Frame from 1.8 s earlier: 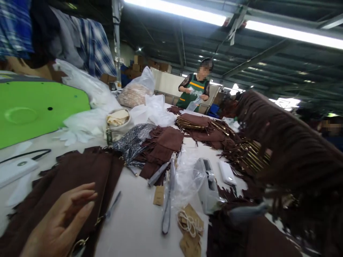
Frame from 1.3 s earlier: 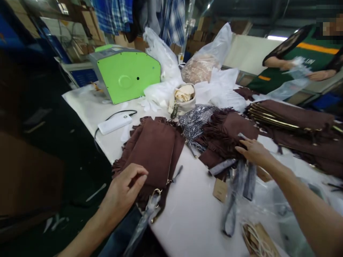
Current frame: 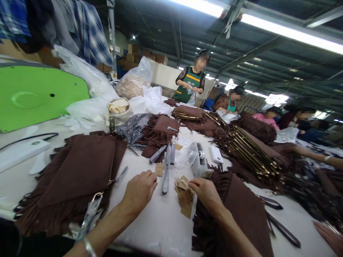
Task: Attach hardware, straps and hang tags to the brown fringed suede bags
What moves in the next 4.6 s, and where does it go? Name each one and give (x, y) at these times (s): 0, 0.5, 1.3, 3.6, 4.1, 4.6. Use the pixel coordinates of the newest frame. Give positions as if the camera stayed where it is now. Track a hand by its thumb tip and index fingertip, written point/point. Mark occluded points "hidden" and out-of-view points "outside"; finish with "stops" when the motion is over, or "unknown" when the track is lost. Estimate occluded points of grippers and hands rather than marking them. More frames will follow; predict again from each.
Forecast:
kraft paper hang tag: hidden (185, 192) (180, 186) hidden hidden hidden
left hand: (154, 182)/(155, 182) (151, 167)/(154, 169) (189, 171)/(189, 176) unknown
right hand: (191, 183)/(188, 187) (191, 177)/(193, 184) (206, 156)/(201, 158) unknown

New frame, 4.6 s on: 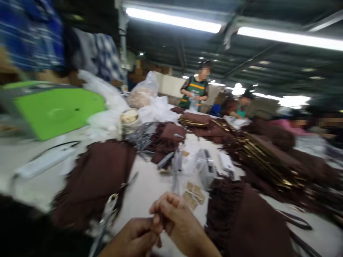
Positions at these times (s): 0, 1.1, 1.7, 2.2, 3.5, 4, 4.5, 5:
brown fringed suede bag: (99, 178) (92, 171) (84, 163) (65, 161) (70, 161) (74, 161) (78, 162) (78, 163)
right hand: (161, 204)/(152, 213) (115, 200)/(117, 206) (103, 188)/(102, 184) (100, 182)/(97, 185) (106, 185)/(104, 189) (105, 184)/(106, 191) (107, 187)/(107, 194) (106, 187)/(105, 193)

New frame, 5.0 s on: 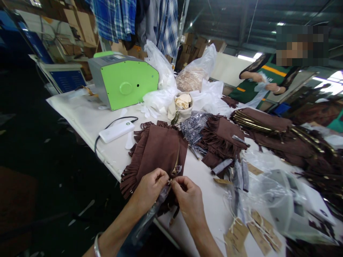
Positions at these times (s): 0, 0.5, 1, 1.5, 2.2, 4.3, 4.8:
kraft paper hang tag: hidden hidden hidden hidden hidden (196, 245) (225, 183)
left hand: (168, 175)/(168, 182) (168, 176)/(166, 183) (167, 166)/(162, 173) (163, 183)/(165, 188) (159, 187)/(162, 189) outside/(210, 252) unknown
right hand: (173, 180)/(171, 185) (176, 186)/(171, 185) (180, 192)/(175, 189) (178, 186)/(175, 186) (174, 183)/(166, 184) (186, 166)/(183, 165) (181, 142)/(180, 140)

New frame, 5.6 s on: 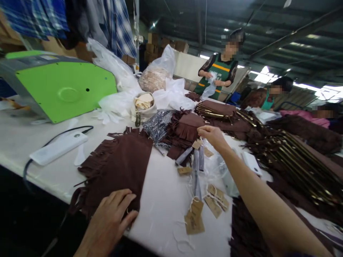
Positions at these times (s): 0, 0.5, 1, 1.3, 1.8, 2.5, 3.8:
kraft paper hang tag: (195, 223) (192, 223) (188, 230) (189, 230) (187, 247) (183, 252) (176, 239)
kraft paper hang tag: (196, 208) hidden hidden hidden (166, 242) (165, 221) hidden
left hand: (134, 207)/(135, 198) (143, 205)/(146, 196) (177, 243)/(177, 240) (183, 236)/(177, 243) (169, 194)/(168, 199) (165, 197)/(167, 182) (159, 203)/(157, 206)
right hand: (200, 133)/(199, 132) (192, 211)/(188, 215) (199, 221)/(189, 217) (199, 222)/(190, 218) (195, 212)/(190, 210) (183, 187)/(180, 190) (167, 199)/(166, 199)

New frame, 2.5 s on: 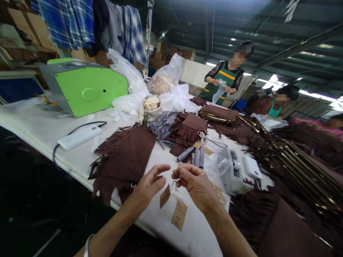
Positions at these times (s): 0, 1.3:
left hand: (166, 178)/(169, 169) (161, 184)/(159, 187)
right hand: (182, 169)/(179, 173) (168, 181)/(167, 182)

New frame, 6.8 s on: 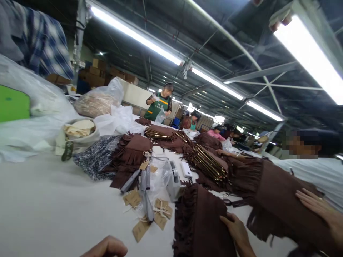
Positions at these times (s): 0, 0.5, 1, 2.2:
brown fringed suede bag: (204, 221) (188, 206) (91, 248) (43, 220)
right hand: (223, 213)/(225, 215) (205, 199)/(196, 183) (102, 211)/(83, 224) outside

